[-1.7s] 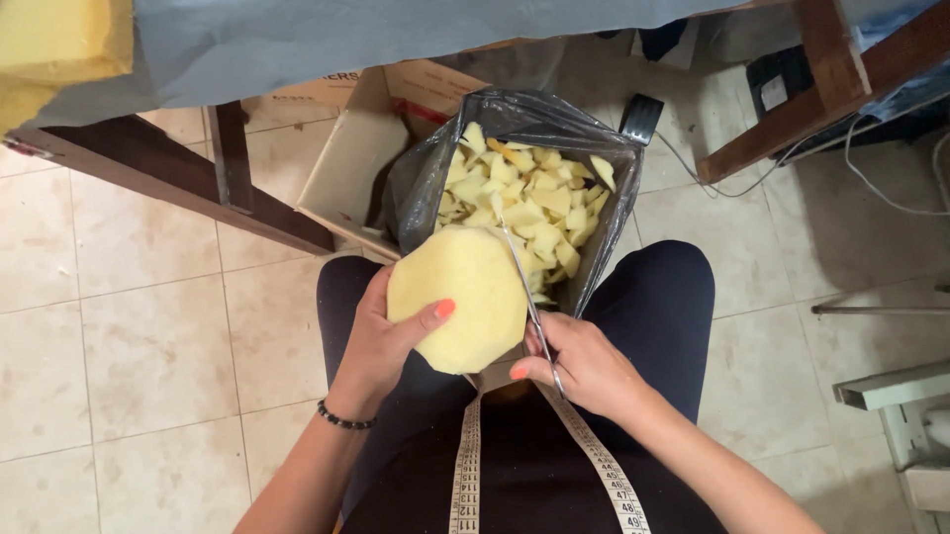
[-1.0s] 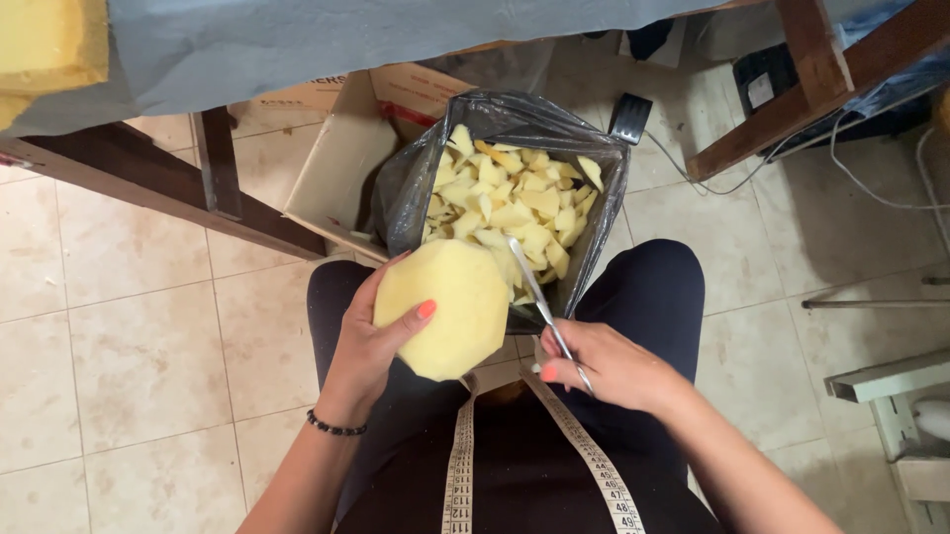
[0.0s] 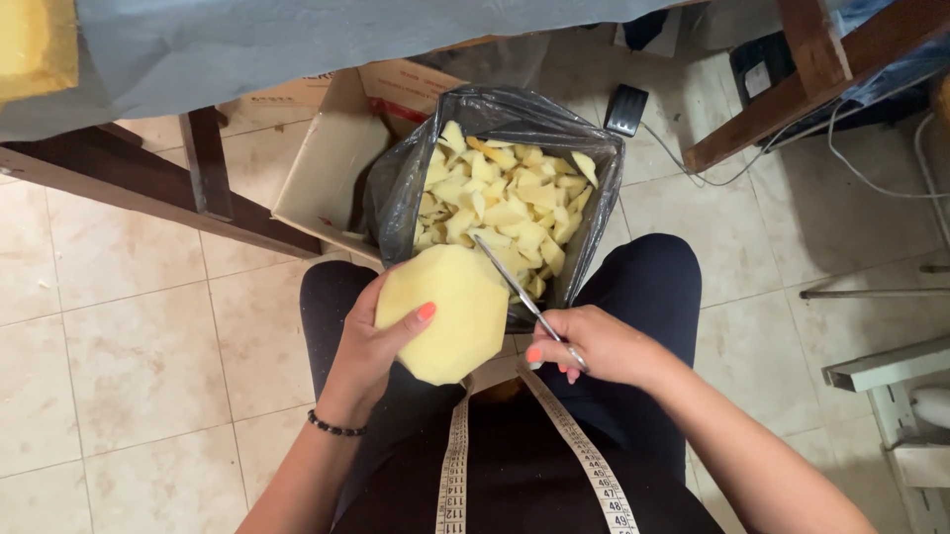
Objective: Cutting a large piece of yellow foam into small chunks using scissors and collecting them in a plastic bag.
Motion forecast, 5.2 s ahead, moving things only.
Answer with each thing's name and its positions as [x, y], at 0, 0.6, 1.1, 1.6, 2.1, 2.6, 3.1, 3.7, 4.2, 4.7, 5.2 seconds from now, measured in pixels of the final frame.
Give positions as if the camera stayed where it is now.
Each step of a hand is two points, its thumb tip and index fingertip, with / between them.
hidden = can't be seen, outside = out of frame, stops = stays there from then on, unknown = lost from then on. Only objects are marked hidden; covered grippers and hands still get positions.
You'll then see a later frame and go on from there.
round yellow foam piece: [444, 314] [460, 319] [447, 322] [469, 330] [475, 344] [463, 327] [479, 332] [463, 324] [476, 328] [455, 311] [514, 282]
metal scissors: [531, 306] [525, 317] [547, 317] [536, 309] [543, 327] [543, 311] [543, 311] [564, 313] [542, 318] [567, 302] [603, 256]
left hand: [435, 305]/[410, 265] [450, 308]/[433, 270] [437, 314]/[417, 265] [470, 322]/[451, 263] [475, 337]/[473, 276] [459, 313]/[454, 254] [478, 316]/[464, 262] [461, 297]/[456, 257] [480, 297]/[473, 266] [453, 285]/[436, 236] [518, 379]/[533, 332]
right hand: [524, 352]/[545, 356] [513, 366]/[540, 369] [539, 374]/[566, 356] [522, 361]/[560, 354] [542, 384]/[566, 353] [544, 363]/[577, 354] [535, 378]/[578, 341] [570, 366]/[590, 344] [541, 367]/[577, 354] [584, 341]/[591, 354] [528, 283]/[540, 285]

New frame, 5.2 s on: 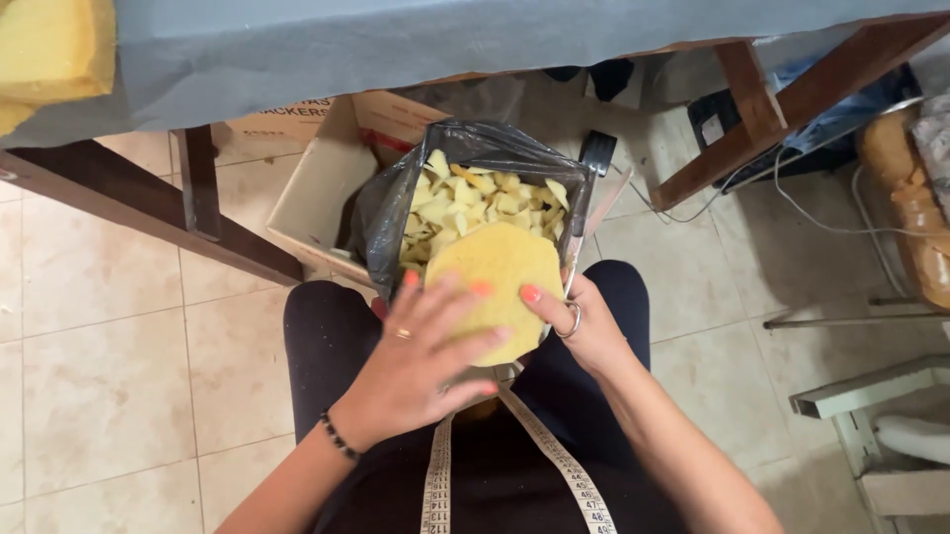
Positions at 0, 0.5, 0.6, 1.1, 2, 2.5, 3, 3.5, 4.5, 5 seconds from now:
round yellow foam piece: [494, 291] [436, 313] [433, 317] [430, 322] [417, 322] [442, 333] [426, 333] [442, 353] [453, 348] [436, 339]
metal scissors: [574, 267] [549, 324] [522, 353] [510, 341] [509, 327] [511, 325] [530, 323] [523, 330] [521, 315] [541, 328]
left hand: [497, 381]/[511, 331] [434, 309]/[399, 259] [433, 310]/[409, 255] [427, 315]/[411, 267] [407, 313]/[396, 274] [439, 316]/[421, 274] [424, 313]/[414, 272] [450, 320]/[454, 290] [472, 319]/[468, 291] [441, 313]/[443, 275]
right hand: [507, 291]/[518, 295] [528, 378]/[529, 350] [520, 407]/[524, 386] [491, 393]/[526, 393] [511, 374]/[522, 382] [500, 375]/[528, 375] [529, 372]/[546, 375] [519, 393]/[544, 361] [517, 372]/[555, 349] [552, 383]/[553, 366]

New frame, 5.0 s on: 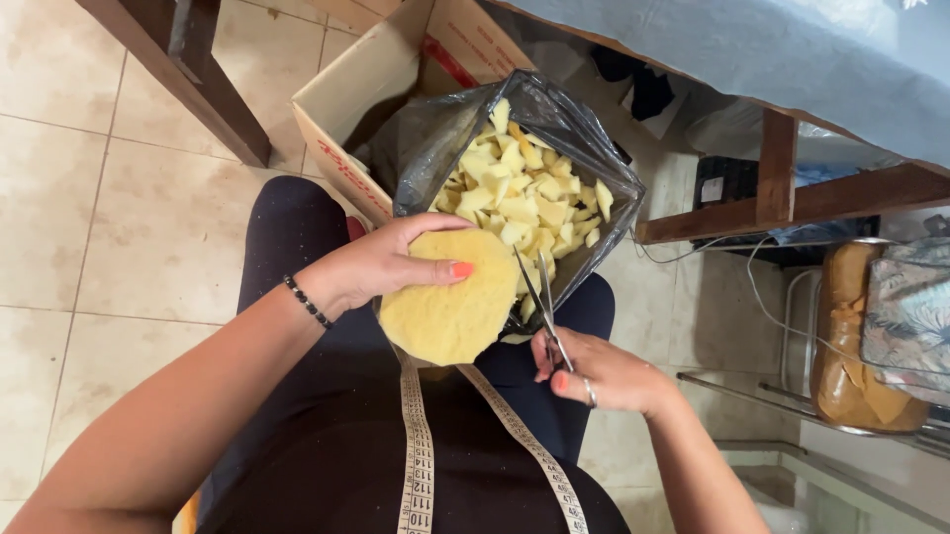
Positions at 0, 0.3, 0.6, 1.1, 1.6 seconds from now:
metal scissors: [548, 322] [530, 317] [527, 316] [536, 312] [518, 303]
right hand: [548, 383]/[538, 360] [510, 377]/[537, 358] [509, 365]/[534, 370] [511, 382]/[555, 341] [502, 353]/[533, 349]

